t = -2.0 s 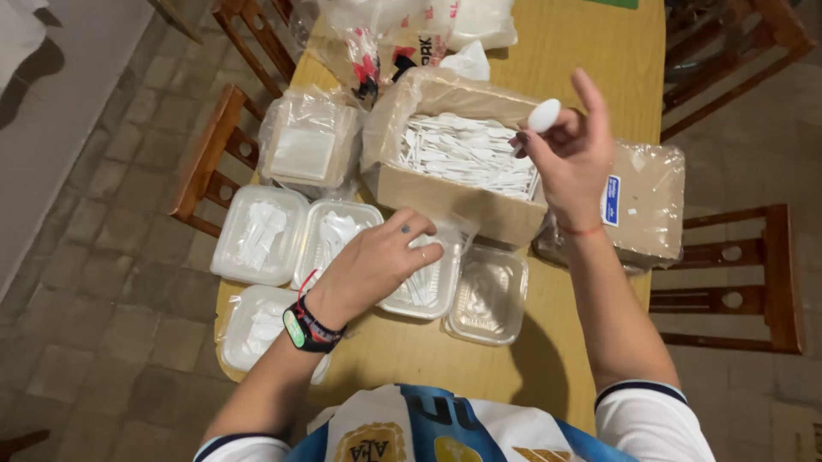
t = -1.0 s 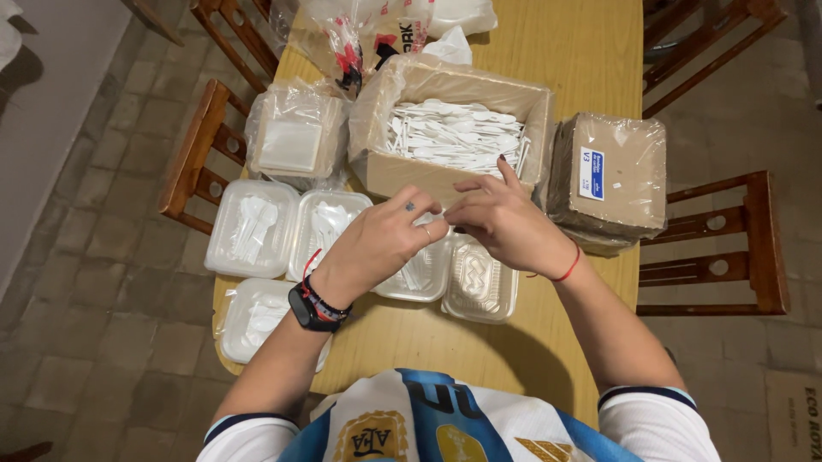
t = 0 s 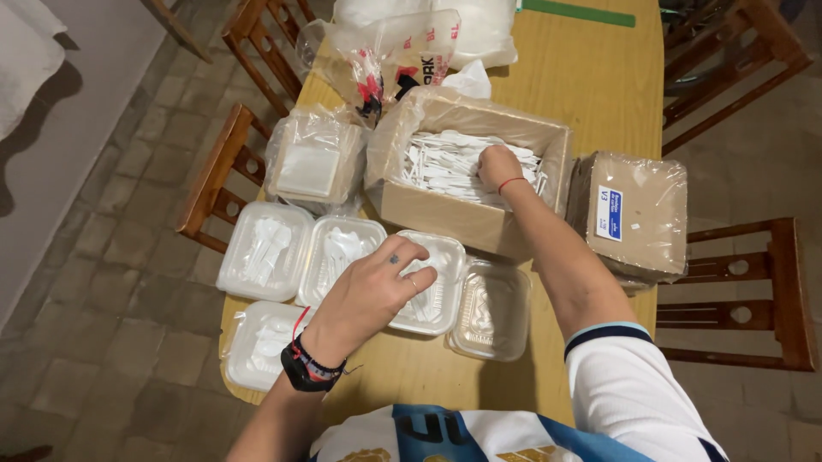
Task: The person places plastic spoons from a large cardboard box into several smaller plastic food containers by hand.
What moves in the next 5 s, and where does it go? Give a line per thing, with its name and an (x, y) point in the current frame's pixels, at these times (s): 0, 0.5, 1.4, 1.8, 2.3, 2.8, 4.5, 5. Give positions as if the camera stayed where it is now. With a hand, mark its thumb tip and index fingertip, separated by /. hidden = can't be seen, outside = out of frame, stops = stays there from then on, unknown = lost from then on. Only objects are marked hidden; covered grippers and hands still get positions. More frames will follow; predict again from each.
clear plastic bag: (430, 273) (423, 286) (424, 301) (431, 287) (428, 276) (425, 280) (425, 287) (428, 288)
left hand: (407, 284)/(424, 278) (407, 275)/(424, 271) (414, 286)/(431, 282) (404, 291)/(425, 283) (394, 290)/(414, 282) (392, 290)/(415, 283) (401, 288)/(422, 285) (411, 282)/(431, 278)
right hand: (482, 168)/(482, 169) (539, 174)/(533, 161) (470, 278)/(463, 265) (496, 160)/(490, 156) (486, 180)/(483, 177) (495, 170)/(496, 172) (516, 167)/(517, 167) (575, 202)/(579, 186)

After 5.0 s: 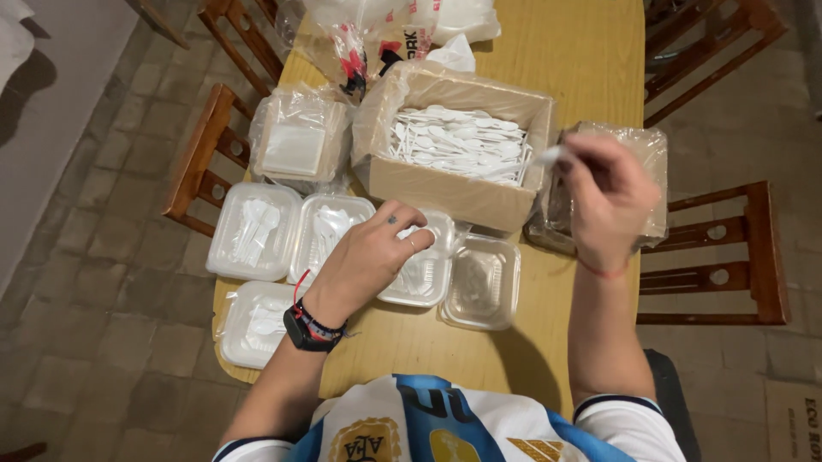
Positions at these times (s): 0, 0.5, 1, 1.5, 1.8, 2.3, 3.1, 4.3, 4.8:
white plastic spoon: hidden hidden hidden hidden (497, 124) (444, 213) hidden hidden hidden
left hand: (405, 247)/(425, 241) (421, 249)/(440, 244) (408, 253)/(429, 247) (398, 250)/(418, 240) (394, 244)/(415, 237) (404, 237)/(425, 231) (399, 245)/(421, 238) (394, 236)/(413, 228) (404, 221)/(424, 216)
right hand: (563, 160)/(566, 144) (461, 243)/(452, 231) (501, 144)/(496, 142) (491, 157)/(487, 155) (506, 124)/(508, 121) (461, 209)/(461, 204) (484, 139)/(479, 137) (450, 133)/(451, 132) (519, 150)/(521, 140)

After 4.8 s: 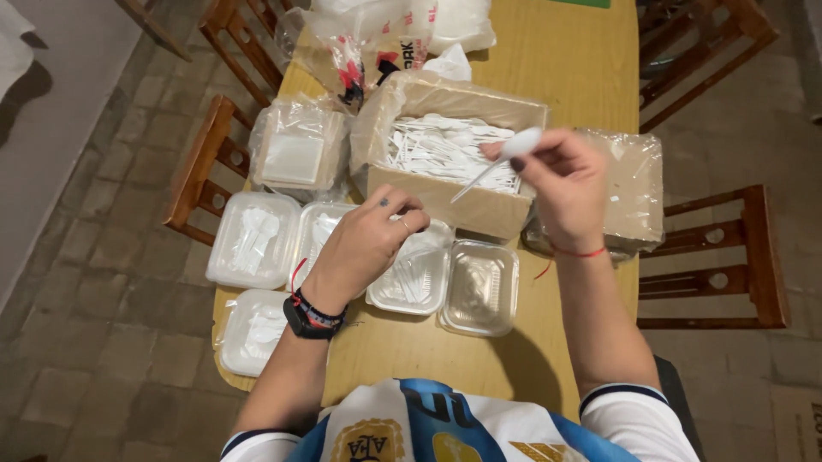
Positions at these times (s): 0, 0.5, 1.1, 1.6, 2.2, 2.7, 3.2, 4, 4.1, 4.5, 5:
white plastic spoon: hidden hidden hidden hidden hidden hidden hidden (457, 177) (435, 198) hidden hidden
clear plastic bag: (419, 257) (419, 259) (421, 246) (414, 249) (418, 257) (419, 253) (417, 240) (416, 258) (416, 258) (416, 256) (417, 248)
left hand: (401, 229)/(422, 223) (407, 231)/(428, 224) (387, 241)/(411, 234) (384, 239)/(406, 232) (402, 236)/(422, 228) (392, 243)/(416, 235) (381, 244)/(406, 232) (405, 231)/(420, 225) (406, 231)/(421, 224) (396, 236)/(413, 229) (387, 243)/(405, 233)
right hand: (515, 158)/(517, 148) (467, 211)/(454, 204) (480, 155)/(478, 155) (497, 128)/(491, 127) (444, 209)/(444, 203) (482, 131)/(482, 126) (457, 159)/(459, 154) (442, 205)/(439, 194) (439, 215)/(435, 200) (486, 132)/(488, 127) (464, 170)/(466, 162)

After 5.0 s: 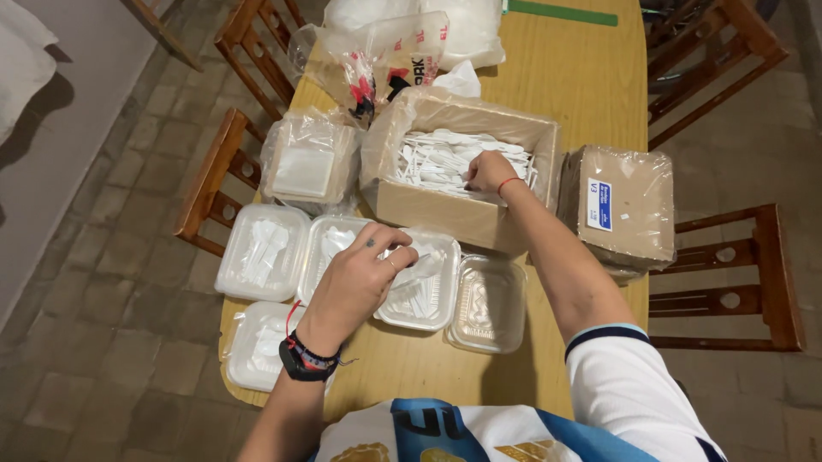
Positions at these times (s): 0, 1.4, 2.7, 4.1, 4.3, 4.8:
clear plastic bag: (423, 272) (423, 279) (419, 289) (419, 270) stops
left hand: (392, 266)/(411, 257) (400, 261)/(417, 254) (410, 256)/(428, 249) (392, 274)/(414, 261) (396, 274)/(417, 264) (393, 268)/(410, 261)
right hand: (468, 187)/(470, 178) (480, 154)/(480, 151) (449, 216)/(452, 208) (472, 166)/(470, 165) (463, 168)/(465, 166) (478, 156)/(477, 151)

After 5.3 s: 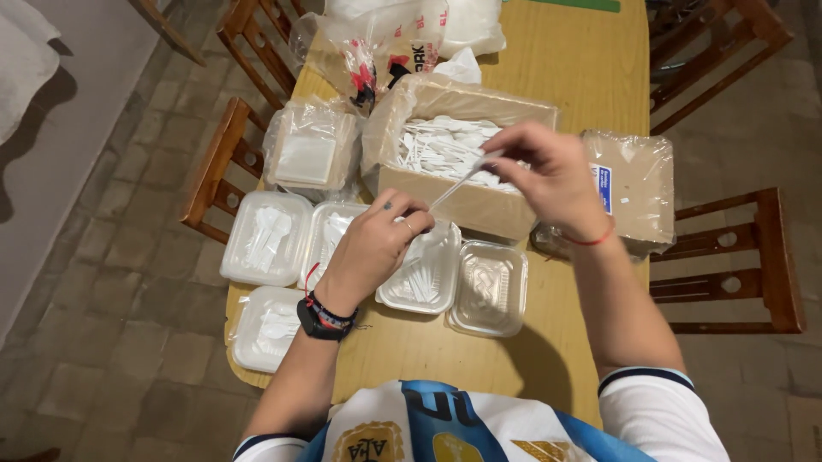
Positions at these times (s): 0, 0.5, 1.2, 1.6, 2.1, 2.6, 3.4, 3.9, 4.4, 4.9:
white plastic spoon: hidden hidden hidden hidden hidden hidden hidden hidden (499, 107) (454, 178)
clear plastic bag: (425, 258) (427, 256) (437, 242) (428, 244) (427, 255) (431, 259) (432, 246) (429, 248) (423, 251) (423, 260)
right hand: (491, 162)/(492, 148) (484, 145)/(483, 136) (464, 161)/(461, 158) (472, 158)/(471, 156) (467, 157)/(470, 147) (467, 201)/(454, 189) (481, 163)/(483, 161) (482, 174)/(474, 167) (492, 115)/(497, 91) (478, 159)/(474, 153)

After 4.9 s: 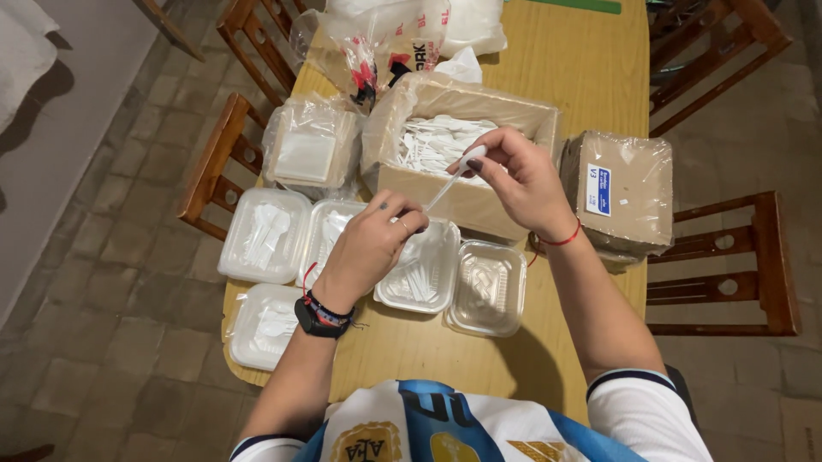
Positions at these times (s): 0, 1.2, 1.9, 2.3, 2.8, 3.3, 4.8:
white plastic spoon: (456, 176) (491, 211) (513, 208) (522, 229) (498, 273) (454, 224) hidden
clear plastic bag: (424, 258) (425, 261) (425, 259) (426, 260) (426, 260) (429, 260) (436, 230)
left hand: (407, 231)/(421, 225) (434, 235)/(430, 230) (439, 254)/(435, 218) (443, 267)/(435, 211) (444, 267)/(436, 210) (424, 240)/(441, 222) (412, 225)/(425, 212)
right hand: (480, 157)/(476, 151) (526, 201)/(525, 195) (555, 204)/(556, 191) (569, 217)/(573, 204) (508, 277)/(517, 272) (480, 216)/(473, 213) (490, 138)/(490, 137)

